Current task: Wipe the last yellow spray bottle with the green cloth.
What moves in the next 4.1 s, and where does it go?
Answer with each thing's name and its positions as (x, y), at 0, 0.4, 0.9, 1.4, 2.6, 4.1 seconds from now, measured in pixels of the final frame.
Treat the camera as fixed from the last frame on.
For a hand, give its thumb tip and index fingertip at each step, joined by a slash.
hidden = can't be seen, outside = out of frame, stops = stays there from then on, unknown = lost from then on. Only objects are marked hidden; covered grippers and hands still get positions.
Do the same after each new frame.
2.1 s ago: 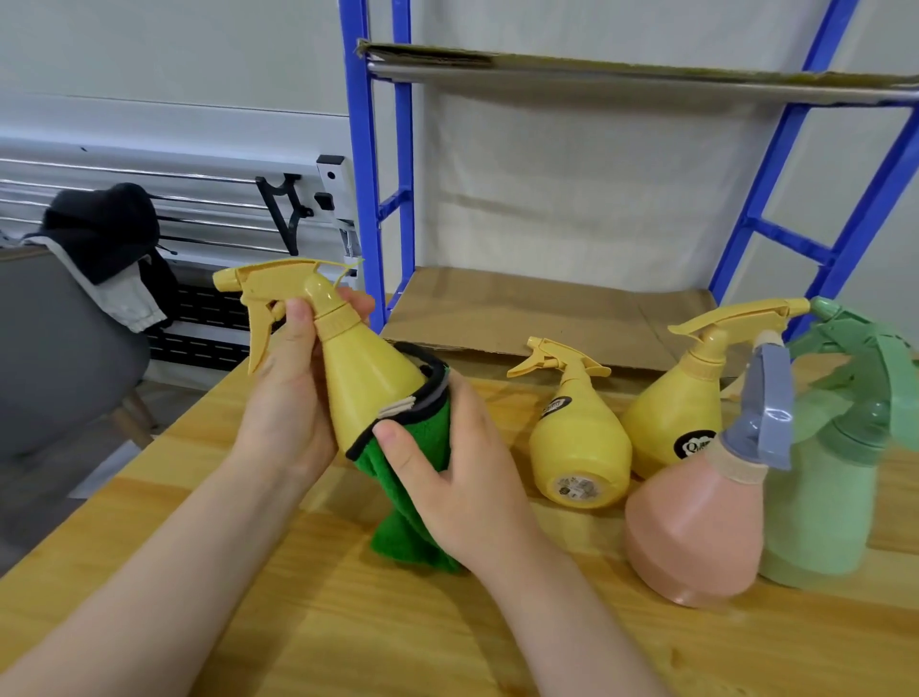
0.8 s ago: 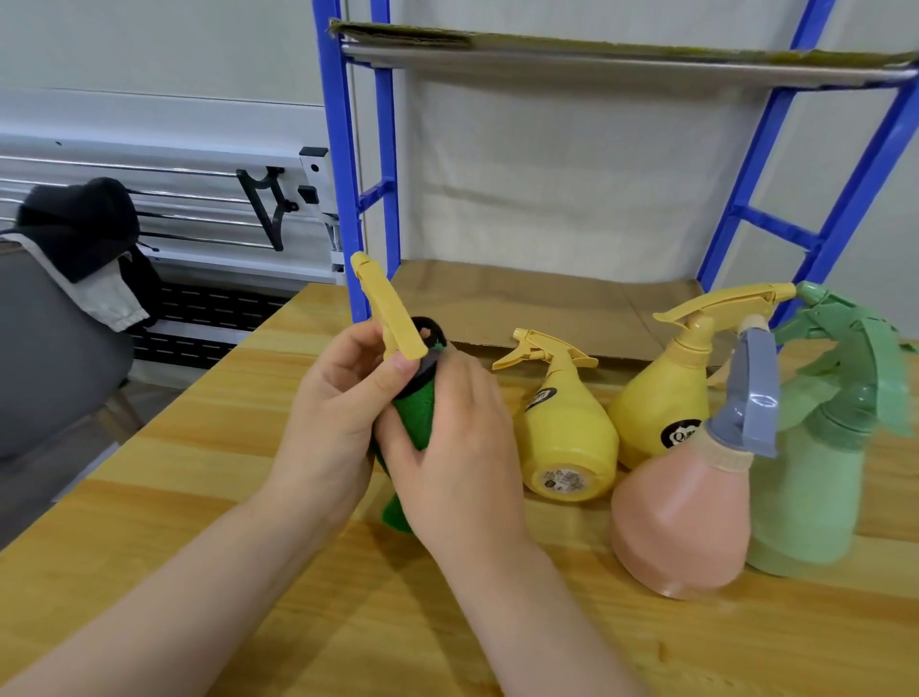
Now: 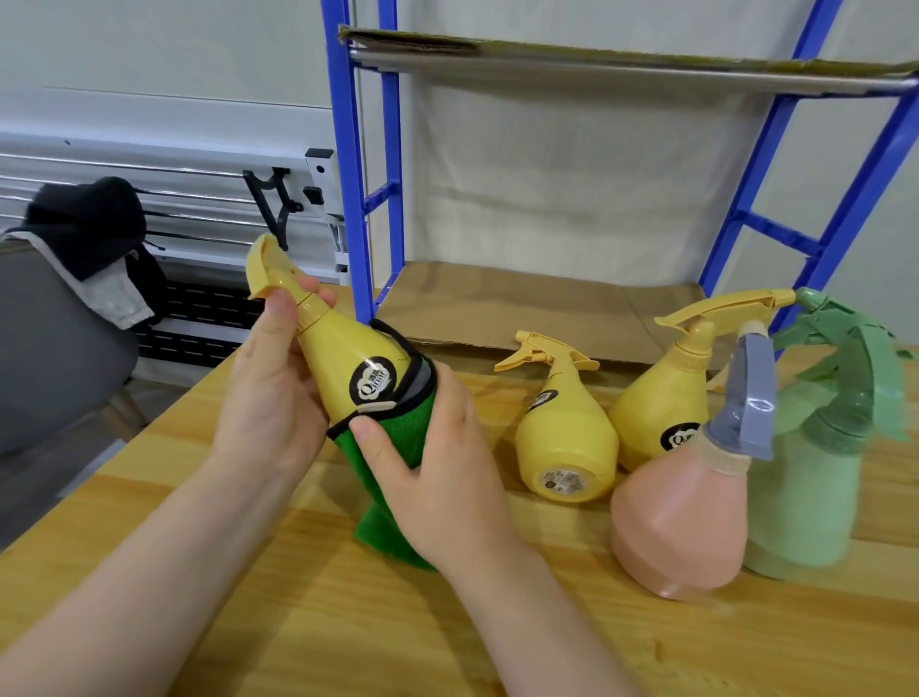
yellow spray bottle: (339, 352) (363, 365) (434, 357) (375, 364) (361, 363) (390, 430)
green cloth with black trim: (395, 453) (395, 451) (439, 429) (405, 441) (419, 491) (443, 457)
left hand: (285, 287)/(322, 287) (354, 317)/(380, 306) (439, 378)/(450, 344) (325, 306)/(373, 304) (313, 300)/(337, 279) (393, 352)/(421, 353)
right hand: (351, 421)/(413, 354) (342, 422)/(388, 367) (400, 384)/(432, 373) (362, 411)/(420, 365) (456, 370)/(444, 440) (458, 350)/(445, 423)

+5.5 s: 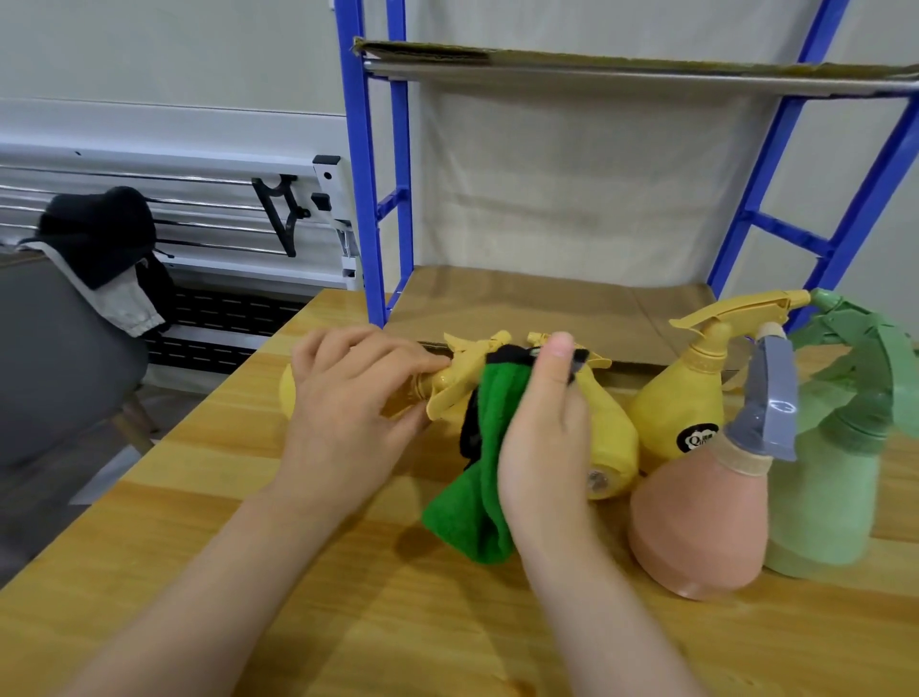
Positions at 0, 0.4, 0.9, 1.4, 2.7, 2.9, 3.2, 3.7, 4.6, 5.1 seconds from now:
yellow spray bottle: (399, 391) (400, 385) (416, 416) (410, 411) (447, 416) (457, 424) stops
yellow spray bottle: (606, 428) (606, 428) (606, 428) (606, 428) (606, 428) (606, 428) (606, 428) (583, 386) (609, 400) (607, 430)
green cloth with black trim: (485, 460) (472, 471) (512, 437) (468, 406) (522, 413) (536, 412) (550, 506) (578, 511) (562, 545) (583, 594)
left hand: (443, 391)/(441, 361) (450, 402)/(454, 371) (448, 390)/(443, 361) (441, 395)/(443, 376) (462, 367)/(450, 336) (451, 356)/(438, 329) (468, 243)/(470, 221) (547, 343)/(540, 341) (586, 314)/(579, 291) (595, 349)/(586, 329)
right hand: (567, 328)/(504, 377) (483, 352)/(488, 366) (562, 311)/(567, 315) (475, 354)/(543, 306) (574, 322)/(556, 348) (557, 368)/(569, 353) (556, 451)/(572, 432) (587, 460)/(619, 438) (571, 497)/(593, 458) (595, 537)/(619, 494)

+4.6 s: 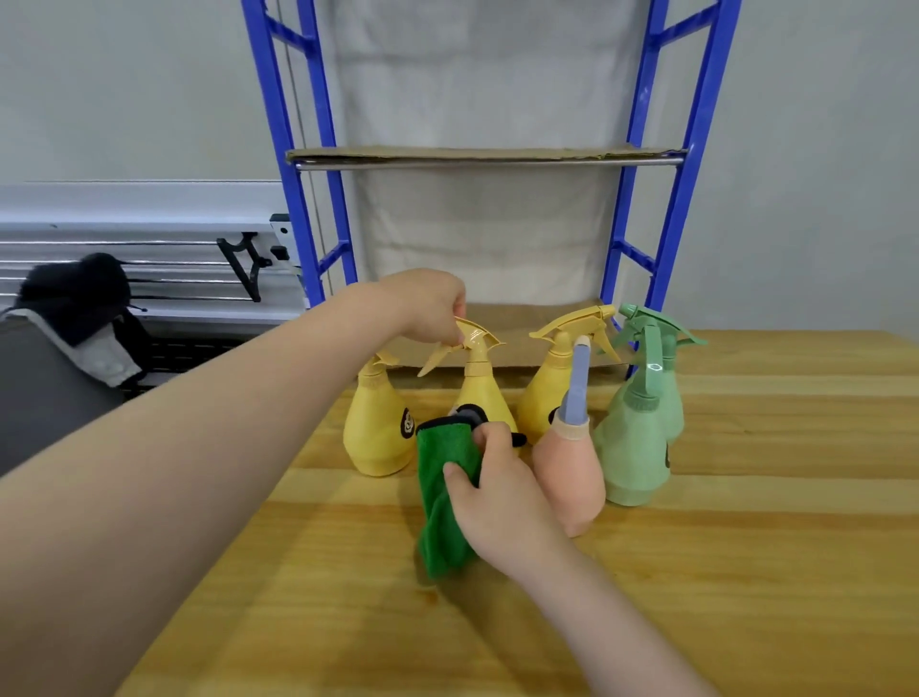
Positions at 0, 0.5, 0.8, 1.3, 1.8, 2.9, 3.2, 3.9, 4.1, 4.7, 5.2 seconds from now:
yellow spray bottle: (481, 392) (466, 405) (460, 439) stops
green cloth with black trim: (445, 492) (461, 495) (468, 486) (436, 495) (430, 506) (392, 490) (388, 483) (333, 427) (315, 402) (324, 516) (327, 491)
left hand: (466, 333)/(463, 317) (458, 358)/(457, 345) (439, 377)/(448, 313) (383, 540)/(397, 498) (351, 489)/(362, 493) (332, 469)/(340, 474) (326, 452)/(327, 454) (212, 386)/(242, 333) (210, 342)/(233, 346) (193, 655)/(214, 636) (238, 471)/(235, 460)
right hand: (448, 458)/(467, 432) (457, 479)/(476, 451) (461, 476)/(480, 450) (444, 544)/(425, 493) (425, 494)/(448, 482) (390, 540)/(393, 524) (352, 439)/(367, 450) (278, 351)/(335, 355) (289, 325)/(311, 333) (294, 652)/(297, 649) (303, 459)/(311, 433)

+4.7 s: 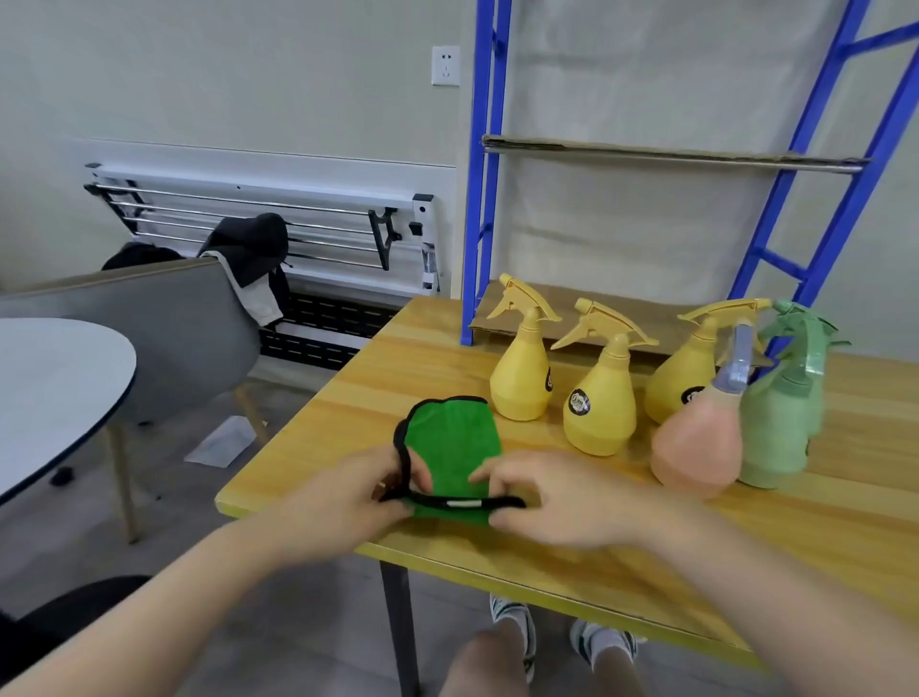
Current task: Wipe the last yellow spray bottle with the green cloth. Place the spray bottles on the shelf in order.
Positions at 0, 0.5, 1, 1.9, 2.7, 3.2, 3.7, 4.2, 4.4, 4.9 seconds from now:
yellow spray bottle: (523, 366) (523, 366) (523, 366) (523, 366) (523, 366) (523, 366) (527, 360) (475, 285) (501, 271) (546, 268)
green cloth with black trim: (449, 453) (448, 434) (447, 454) (793, 590) (897, 620) outside stops
left hand: (404, 506)/(429, 491) (425, 386)/(417, 380) (430, 441)/(443, 413) (833, 607)/(822, 542) outside (642, 470)/(652, 461) (501, 373)/(503, 333) (473, 328)/(466, 279) (498, 303)/(490, 256) (541, 290)/(529, 253)
right hand: (486, 518)/(493, 513) (480, 385)/(482, 368) (489, 451)/(475, 421) outside/(888, 582) outside (713, 495)/(688, 471) (520, 401)/(545, 361) (462, 316)/(481, 287) (509, 263)/(521, 238) (557, 248)/(560, 249)

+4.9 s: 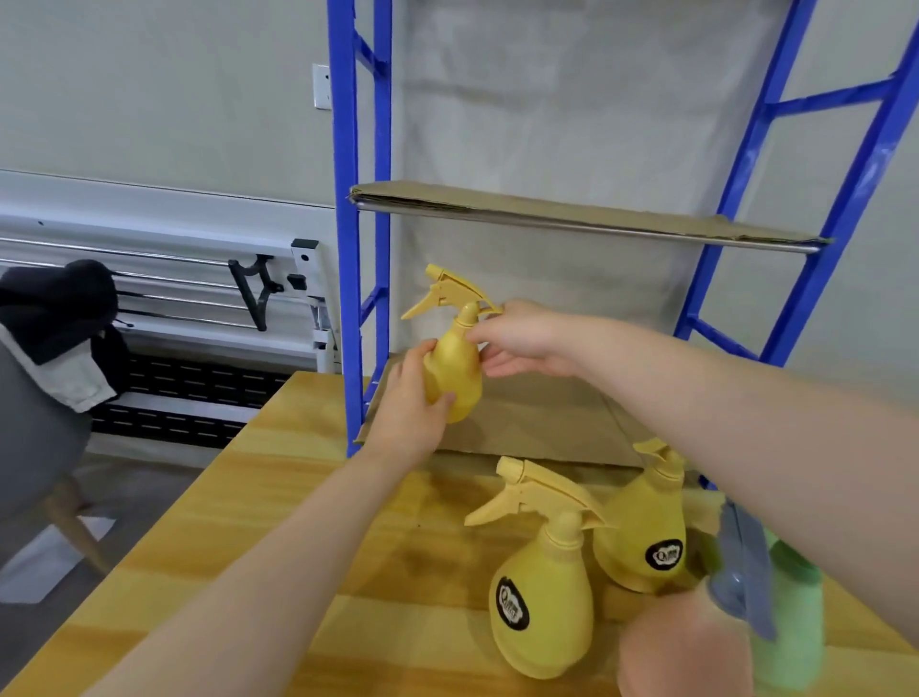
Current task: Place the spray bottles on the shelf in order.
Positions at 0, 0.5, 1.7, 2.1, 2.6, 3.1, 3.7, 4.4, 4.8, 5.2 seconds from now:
yellow spray bottle: (544, 591) (544, 591) (552, 592) (551, 508) (554, 376) stops
yellow spray bottle: (643, 525) (643, 525) (643, 525) (643, 525) (643, 525) (643, 525) (643, 525) (646, 507) (668, 420) (657, 380)
left hand: (451, 390)/(432, 339) (437, 379)/(415, 337) (542, 669)/(514, 538) (548, 571)/(508, 471) (558, 413)/(528, 362) (549, 406)/(521, 364) (559, 430)/(543, 394) (642, 568)/(612, 492) (661, 464)/(624, 403) (655, 411)/(619, 363)
right hand: (468, 340)/(472, 340) (442, 362)/(444, 355) (591, 510)/(582, 490) (586, 420)/(574, 409) (584, 304)/(578, 301) (574, 315)/(568, 305) (643, 356)/(644, 370) (702, 424)/(680, 426) (722, 314)/(692, 319) (703, 304)/(675, 297)

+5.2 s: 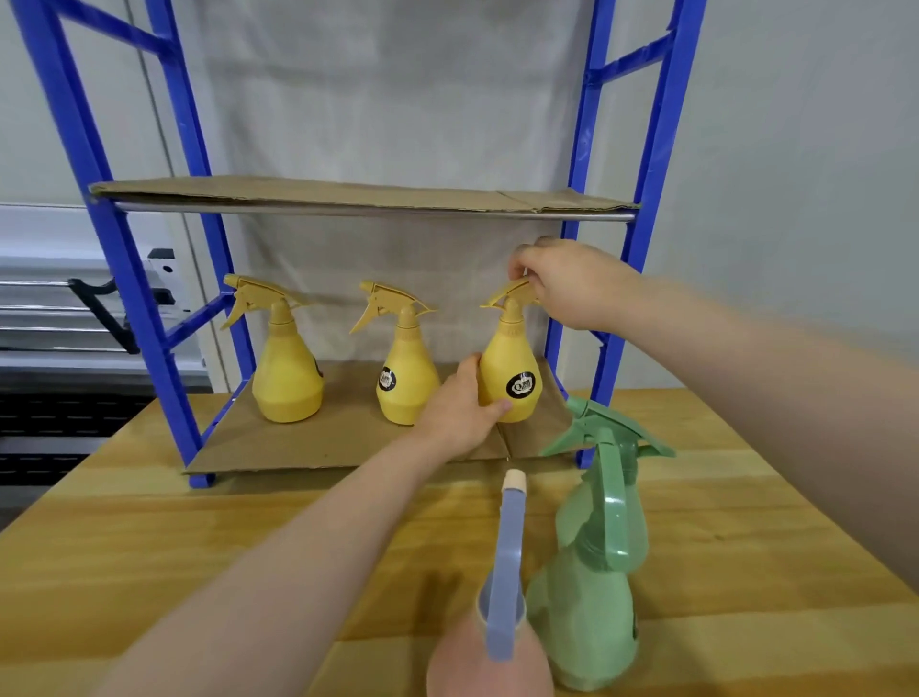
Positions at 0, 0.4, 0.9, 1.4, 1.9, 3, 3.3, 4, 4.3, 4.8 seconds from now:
pink spray bottle: (490, 655) (490, 655) (490, 655) (490, 655) (492, 652) (253, 202) (182, 24) (215, 87) (205, 84) (161, 69)
left hand: (512, 397)/(480, 351) (513, 395)/(484, 358) (508, 405)/(473, 360) (451, 481)/(455, 449) (437, 644)/(454, 590) (228, 280)/(195, 214) (167, 108)/(141, 75) (210, 161)/(224, 146) (215, 162)/(212, 149) (182, 205)/(195, 140)
right hand: (540, 282)/(515, 277) (536, 290)/(519, 285) (548, 297)/(526, 272) (578, 332)/(525, 330) (566, 632)/(559, 574) (283, 297)/(339, 212) (220, 115)/(277, 78) (210, 139)/(270, 136) (206, 137)/(273, 122) (293, 204)/(321, 145)

